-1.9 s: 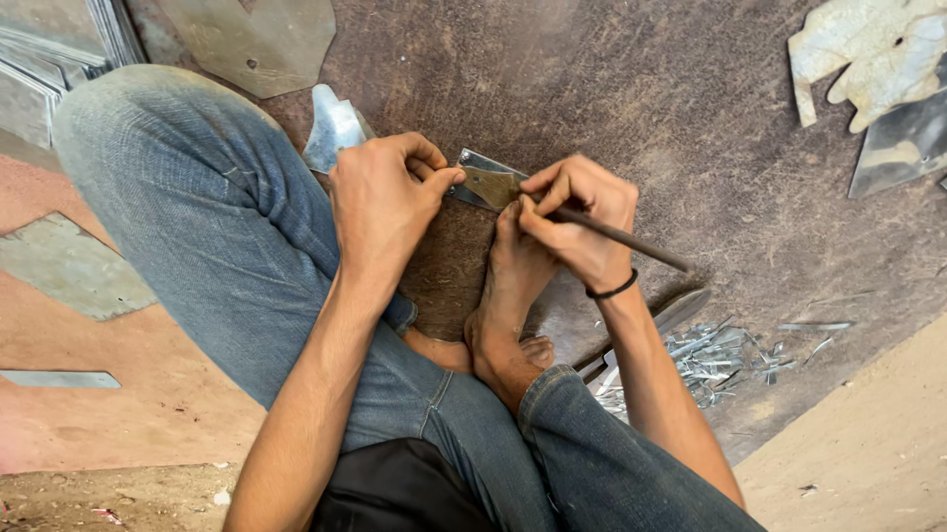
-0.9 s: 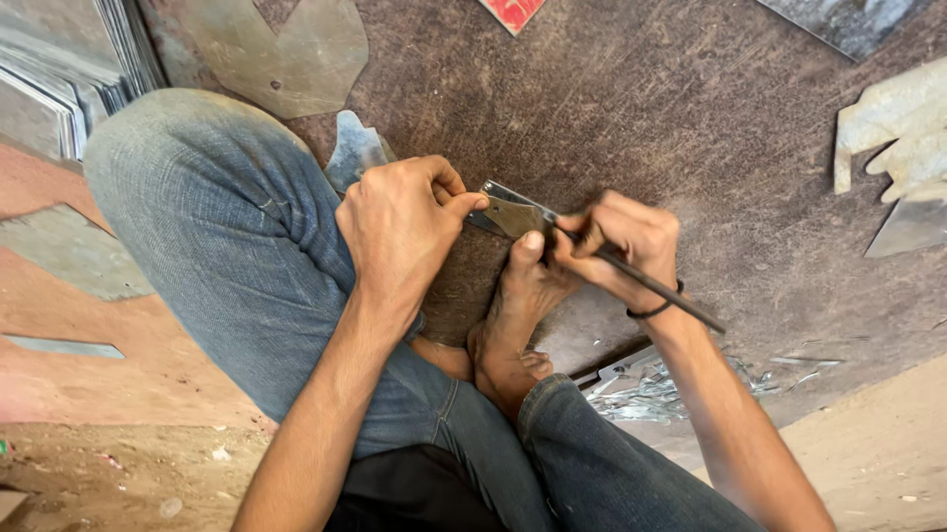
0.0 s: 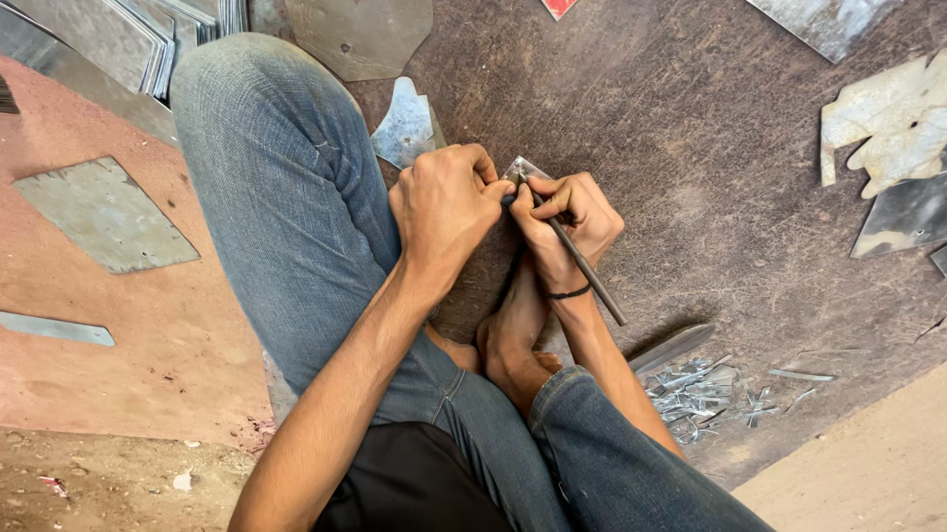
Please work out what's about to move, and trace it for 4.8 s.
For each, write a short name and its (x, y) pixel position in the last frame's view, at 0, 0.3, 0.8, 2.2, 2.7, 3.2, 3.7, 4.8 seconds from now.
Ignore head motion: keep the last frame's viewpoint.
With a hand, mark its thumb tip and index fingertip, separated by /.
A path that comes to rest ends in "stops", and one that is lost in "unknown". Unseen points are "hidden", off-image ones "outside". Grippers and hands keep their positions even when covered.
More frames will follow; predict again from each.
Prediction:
dark metal scriber rod: (574, 254) (564, 253) (549, 265) (608, 316) (588, 315) (628, 305) (626, 309) (697, 254)
small brown pointed template: (516, 186) (512, 186) hidden (563, 219) (561, 218) (559, 215) (558, 216) (504, 219)
shiny rectangular metal plate: (522, 179) (520, 175) (526, 174) (565, 218) (565, 217) (563, 215) (560, 219) (568, 207)
left hand: (508, 183)/(487, 181) (501, 181)/(486, 178) (516, 166)/(489, 162) (549, 209)/(542, 198) (549, 212)/(537, 198) (548, 213)/(537, 199) (549, 214)/(535, 201) (486, 206)/(501, 181)
right hand: (522, 192)/(537, 208) (512, 195)/(530, 210) (508, 198)/(523, 217) (564, 250)/(577, 271) (538, 249)/(555, 269) (571, 247)/(582, 268) (585, 242)/(593, 268) (580, 230)/(610, 206)

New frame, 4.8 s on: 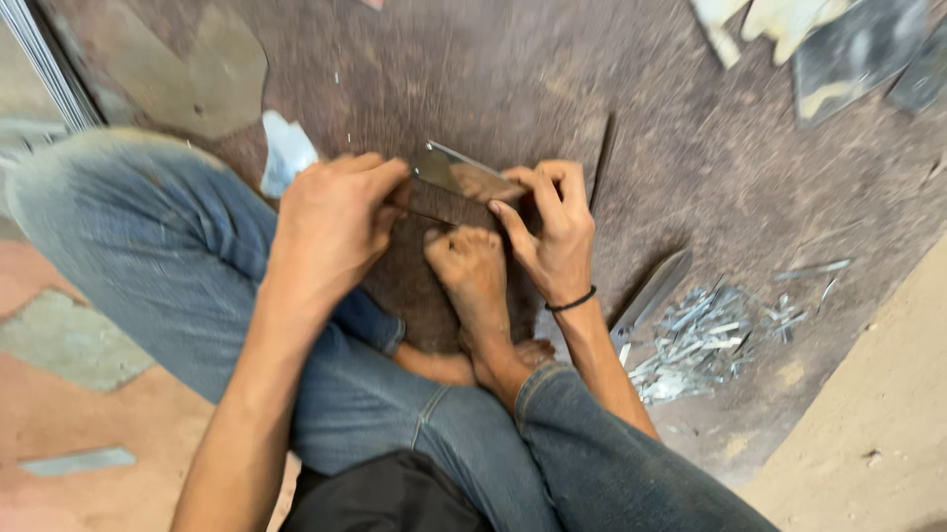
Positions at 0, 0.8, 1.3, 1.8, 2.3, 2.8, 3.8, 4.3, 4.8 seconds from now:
dark metal scriber rod: (602, 160) (602, 160) (602, 160) (602, 160) (602, 160) (602, 160) (649, 184) (577, 271) (568, 273)
small brown pointed template: (414, 211) outside (517, 66) (505, 189) (501, 193) (501, 194) (466, 196) stops
shiny rectangular metal plate: (469, 177) outside outside hidden hidden hidden hidden hidden hidden
shiny rectangular metal plate: hidden outside (538, 80) (507, 189) (502, 193) (499, 194) (466, 193) stops
left hand: (393, 205)/(394, 175) outside (456, 38)/(457, 24) (458, 179)/(463, 160) (454, 181)/(454, 170) (456, 182)/(453, 170) (425, 176)/(420, 170) stops
right hand: (500, 197)/(516, 162) outside (591, 92)/(601, 67) (555, 191)/(556, 164) (553, 194)/(554, 165) (552, 195)/(552, 166) (631, 210)/(644, 209) (532, 234)/(551, 251) (520, 229)/(539, 249)

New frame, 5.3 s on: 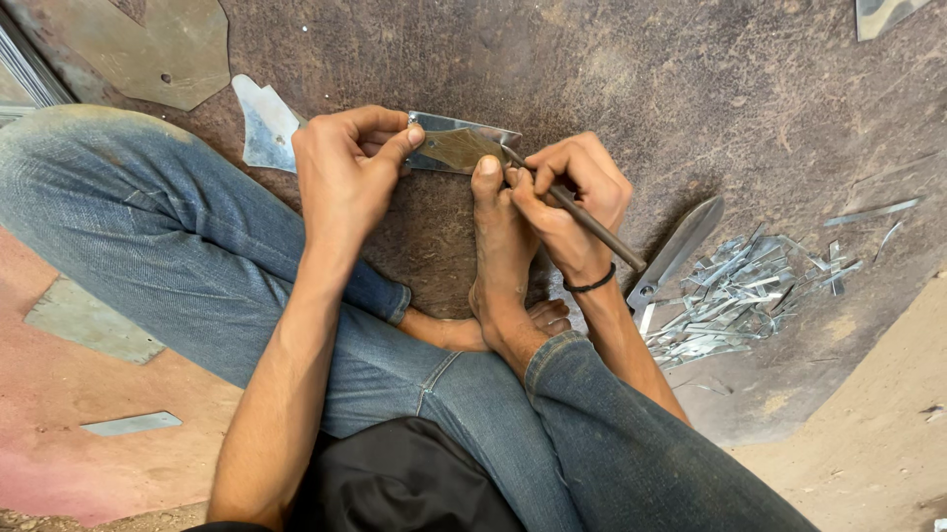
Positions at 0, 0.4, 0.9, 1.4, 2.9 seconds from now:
dark metal scriber rod: (577, 211) (580, 166) (399, 37) outside (370, 130)
small brown pointed template: (460, 148) (458, 143) (430, 132) (435, 131) (426, 127)
shiny rectangular metal plate: (462, 146) (458, 140) (426, 130) (432, 128) (427, 116)
left hand: (415, 125)/(407, 116) (391, 127)/(375, 116) (407, 120)/(393, 118) (406, 120)/(390, 122) (412, 130)/(397, 141)
right hand: (518, 172)/(542, 188) (509, 151)/(531, 159) (436, 131)/(457, 119) (460, 134)/(490, 119) (430, 135)/(455, 150)

